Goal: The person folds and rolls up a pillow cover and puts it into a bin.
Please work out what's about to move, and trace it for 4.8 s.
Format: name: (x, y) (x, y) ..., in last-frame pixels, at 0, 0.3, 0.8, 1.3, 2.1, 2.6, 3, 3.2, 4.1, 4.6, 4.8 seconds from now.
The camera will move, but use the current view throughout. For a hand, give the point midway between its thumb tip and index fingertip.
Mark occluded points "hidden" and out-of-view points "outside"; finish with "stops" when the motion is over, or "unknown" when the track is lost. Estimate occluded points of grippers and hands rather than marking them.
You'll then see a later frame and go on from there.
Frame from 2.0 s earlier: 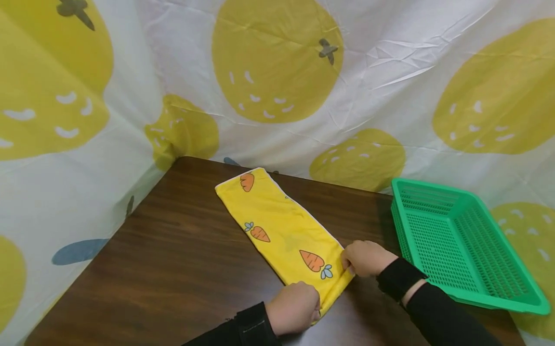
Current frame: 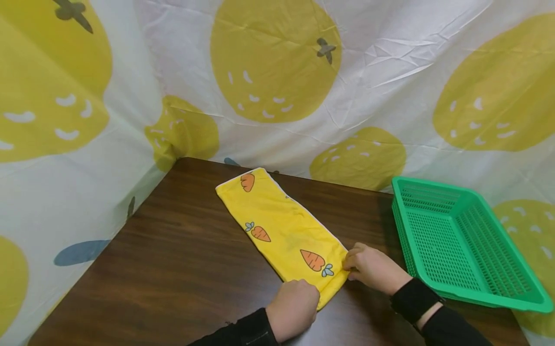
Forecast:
yellow carrot-print pillow cover: (284, 235) (286, 238) (296, 242) (296, 242) (296, 240) (302, 240) stops
left hand: (304, 300) (308, 307) (311, 312) (309, 311) (316, 309) (310, 306) (288, 301) (276, 291) (276, 305) (275, 293) (275, 289)
right hand: (337, 267) (339, 264) (349, 268) (345, 263) (346, 264) (354, 273) (345, 289) (338, 297) (331, 291) stops

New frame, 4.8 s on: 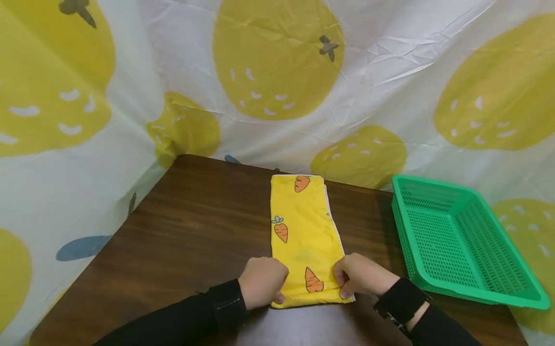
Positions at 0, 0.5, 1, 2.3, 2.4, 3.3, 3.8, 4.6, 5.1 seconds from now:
left hand: (275, 287) (275, 302) (275, 284) (273, 286) (272, 287) (274, 280) (277, 270) stops
right hand: (333, 285) (334, 300) (333, 298) (332, 286) (332, 286) (333, 286) (332, 286) (332, 291) (335, 281)

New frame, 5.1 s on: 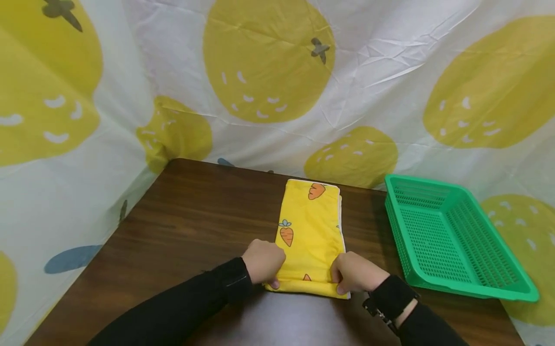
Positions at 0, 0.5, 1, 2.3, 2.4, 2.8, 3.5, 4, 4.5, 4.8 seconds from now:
left hand: (273, 272) (272, 283) (272, 276) (272, 277) (272, 277) (272, 276) (272, 277) (272, 270) (272, 262) (273, 260)
right hand: (332, 282) (332, 279) (332, 278) (333, 279) (332, 284) (332, 289) (330, 274) stops

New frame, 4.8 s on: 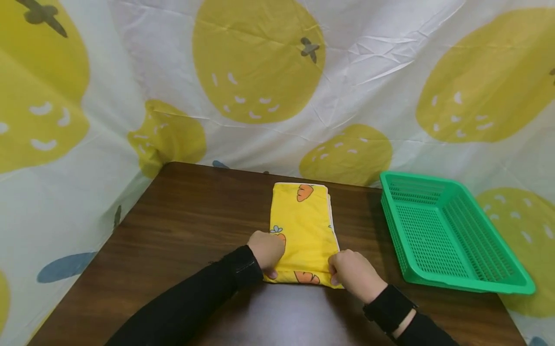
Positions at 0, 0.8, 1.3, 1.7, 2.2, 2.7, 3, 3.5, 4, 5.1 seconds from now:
right hand: (325, 272) (326, 272) (324, 263) (324, 263) (320, 266) (318, 270) (318, 271) (316, 270) (317, 276) (313, 263)

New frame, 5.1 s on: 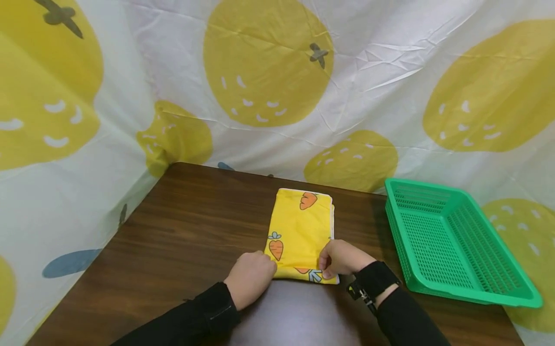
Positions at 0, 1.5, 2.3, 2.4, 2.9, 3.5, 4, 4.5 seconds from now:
left hand: (265, 263) (265, 258) (265, 259) (264, 259) (265, 258) (269, 252) stops

